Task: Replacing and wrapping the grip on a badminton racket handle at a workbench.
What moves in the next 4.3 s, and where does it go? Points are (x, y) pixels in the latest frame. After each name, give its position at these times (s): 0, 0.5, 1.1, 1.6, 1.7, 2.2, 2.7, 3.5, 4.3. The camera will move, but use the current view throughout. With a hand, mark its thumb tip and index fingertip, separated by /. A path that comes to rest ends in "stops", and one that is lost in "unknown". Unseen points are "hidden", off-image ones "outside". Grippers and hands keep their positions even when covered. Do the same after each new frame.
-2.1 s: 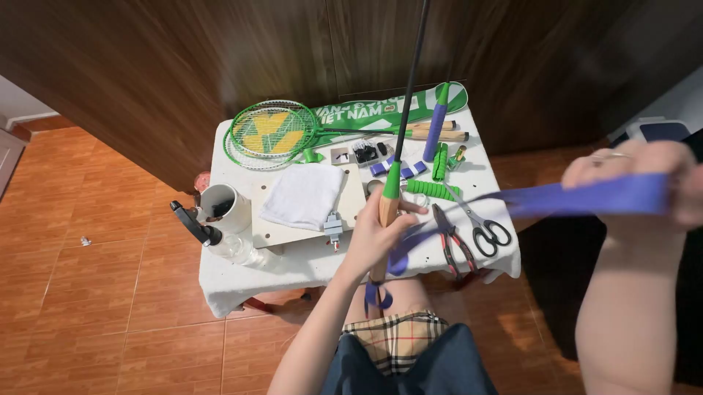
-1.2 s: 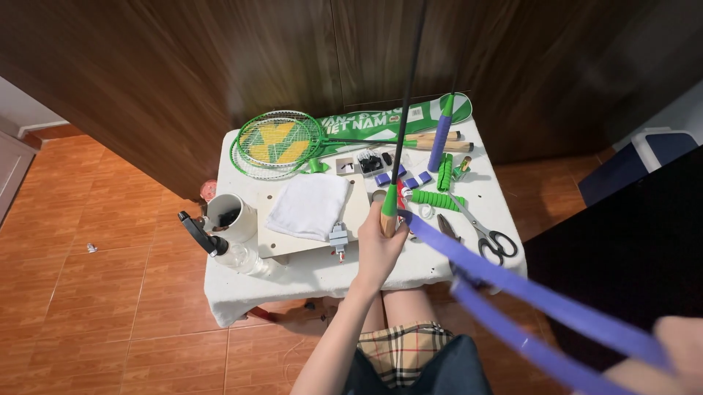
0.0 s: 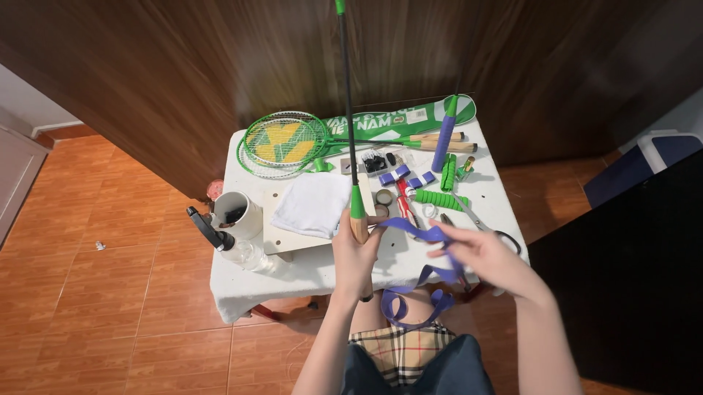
green badminton racket with black shaft and wooden handle: (354, 165) (381, 168) (341, 164) (345, 165) (351, 163) (379, 171) (381, 176) (384, 181) (411, 195)
long purple grip tape: (439, 244) (413, 263) (441, 261) (430, 258) (434, 260) (417, 259) (431, 276) (433, 291) (412, 292)
left hand: (381, 226)/(373, 211) (388, 229)/(379, 212) (357, 216)/(354, 212) (353, 217)/(362, 207) (355, 215)/(362, 204) (354, 218)/(376, 210) (373, 226)/(382, 210) (377, 231)/(386, 212) (379, 242)/(358, 205)
right hand: (450, 240)/(433, 217) (397, 233)/(399, 234) (433, 198)/(417, 194) (415, 208)/(407, 205) (412, 210)/(405, 207) (387, 219)/(388, 212) (391, 235)/(393, 231) (391, 236)/(397, 229) (397, 255)/(382, 242)

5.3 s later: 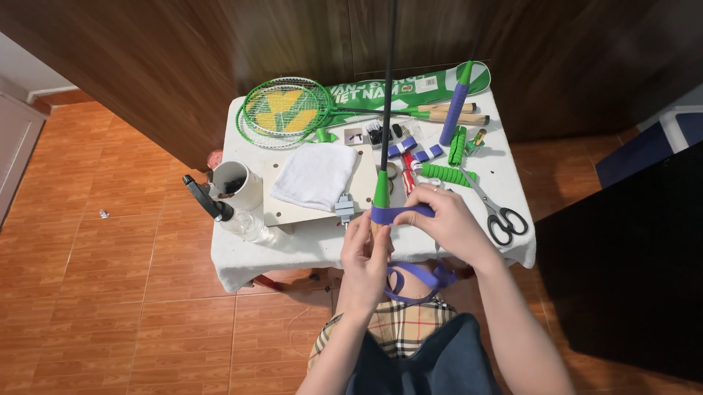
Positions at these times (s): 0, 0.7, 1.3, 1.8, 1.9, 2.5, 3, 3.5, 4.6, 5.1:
green badminton racket with black shaft and wooden handle: (384, 154) (406, 166) (385, 160) (378, 161) (385, 161) (401, 166) (395, 157) (384, 155) stops
left hand: (387, 229)/(379, 208) (383, 241)/(405, 234) (377, 225)/(383, 218) (372, 225)/(372, 221) (374, 226)/(373, 221) (397, 235)/(373, 212) (390, 228)/(373, 206) (389, 227)/(384, 204) (379, 223)/(394, 229) (375, 226)/(392, 242)
right hand: (397, 220)/(404, 209) (395, 231)/(385, 213) (381, 228)/(390, 214) (386, 230)/(391, 218) (388, 230)/(394, 220) (395, 228)/(394, 222) (393, 229)/(395, 215) (395, 218)/(393, 215) (382, 219)/(383, 206) (394, 229)/(400, 227)

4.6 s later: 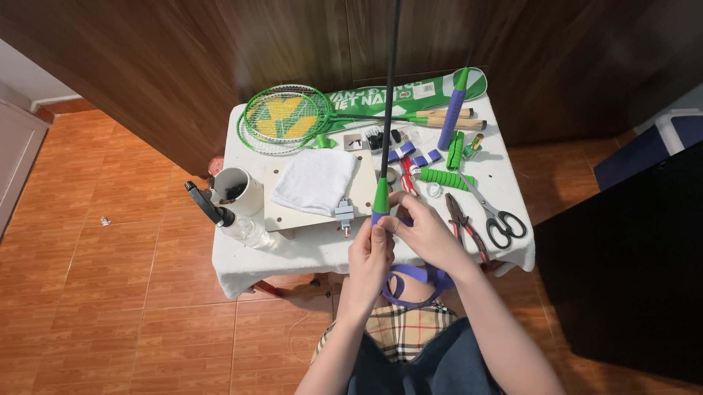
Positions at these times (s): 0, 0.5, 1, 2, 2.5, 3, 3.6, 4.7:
green badminton racket with black shaft and wooden handle: (384, 159) (385, 162) (397, 164) (388, 157) (391, 161) (385, 146) (381, 144) (388, 144)
long purple grip tape: (415, 272) (416, 271) (419, 269) (412, 265) (412, 263) (411, 258) (414, 265) (413, 257)
left hand: (378, 225)/(394, 231) (375, 228)/(391, 243) (370, 225)/(402, 241) (374, 219)/(387, 237) (368, 220)/(393, 247) (368, 215)/(397, 239) (373, 218)/(387, 235) (378, 214)/(399, 234)
right hand: (382, 221)/(383, 208) (393, 231)/(400, 228) (389, 236)/(377, 221) (393, 218)/(397, 220) (386, 228)/(376, 208) (382, 215)/(375, 207) (394, 221)/(403, 222) (387, 216)/(389, 206)

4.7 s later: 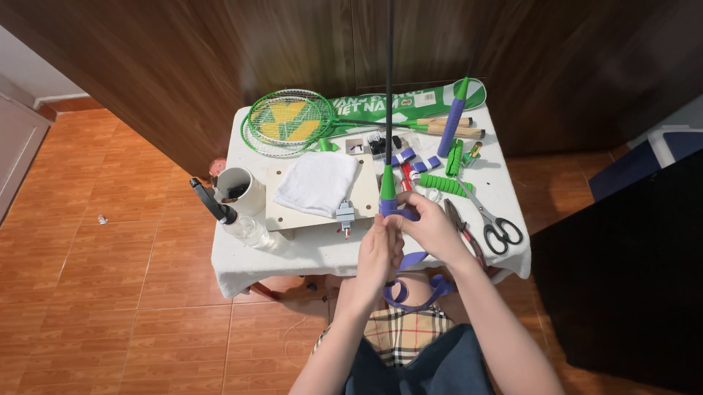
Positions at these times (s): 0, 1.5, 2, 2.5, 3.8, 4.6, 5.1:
green badminton racket with black shaft and wooden handle: (389, 148) (377, 156) (376, 158) (379, 150) (396, 151) (372, 148) (388, 155)
long purple grip tape: (412, 259) (374, 223) (377, 225) (378, 217) (391, 218) (389, 218) (386, 223)
left hand: (378, 216)/(398, 236) (360, 225)/(374, 249) (364, 227)/(380, 248) (364, 219)/(382, 240) (372, 212)/(394, 247) (355, 210)/(383, 234) (357, 214)/(391, 251)

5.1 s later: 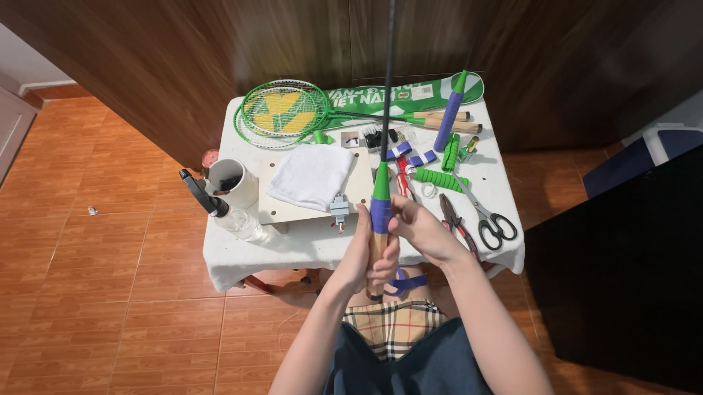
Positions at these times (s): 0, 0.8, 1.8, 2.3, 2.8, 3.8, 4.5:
green badminton racket with black shaft and wooden handle: (384, 147) (365, 140) (391, 154) (387, 141) (388, 145) (395, 139) (424, 155)
long purple grip tape: (381, 216) (381, 212) (388, 224) (388, 208) (390, 213) (390, 213) (401, 223)
left hand: (351, 206)/(385, 244) (357, 210)/(377, 233) (363, 214)/(396, 261) (379, 217)/(397, 228) (372, 218)/(390, 238) (381, 222)/(393, 239) (384, 232)/(411, 246)
right hand: (388, 220)/(377, 214) (373, 219)/(378, 199) (399, 229)/(387, 203) (391, 218)/(396, 194) (401, 219)/(400, 218) (393, 222)/(403, 223) (402, 235)/(403, 221)

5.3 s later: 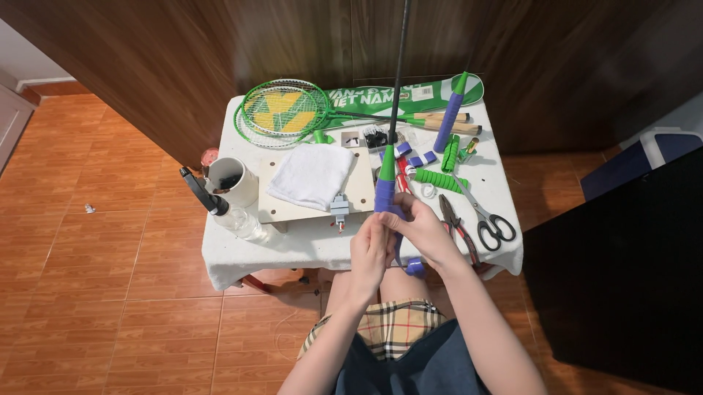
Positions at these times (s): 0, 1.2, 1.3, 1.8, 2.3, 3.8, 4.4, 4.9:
green badminton racket with black shaft and wooden handle: (392, 134) (390, 131) (387, 130) (383, 131) (397, 135) (359, 146) (358, 151) (340, 153)
long purple grip tape: (386, 200) (390, 198) (387, 197) (383, 200) (392, 208) (380, 215) (381, 219) (382, 230)
left hand: (375, 215)/(392, 229) (374, 212)/(400, 230) (379, 213)/(399, 224) (375, 212)/(388, 231) (375, 217)/(398, 244) (371, 181)/(374, 156) (366, 174)/(380, 162) (358, 150)/(345, 185)
right hand: (382, 214)/(382, 204) (390, 213)/(388, 206) (386, 210)/(389, 201) (391, 212)/(390, 208) (404, 213)/(397, 211) (391, 222)/(400, 223) (390, 227)/(392, 227) (401, 230)/(399, 226)

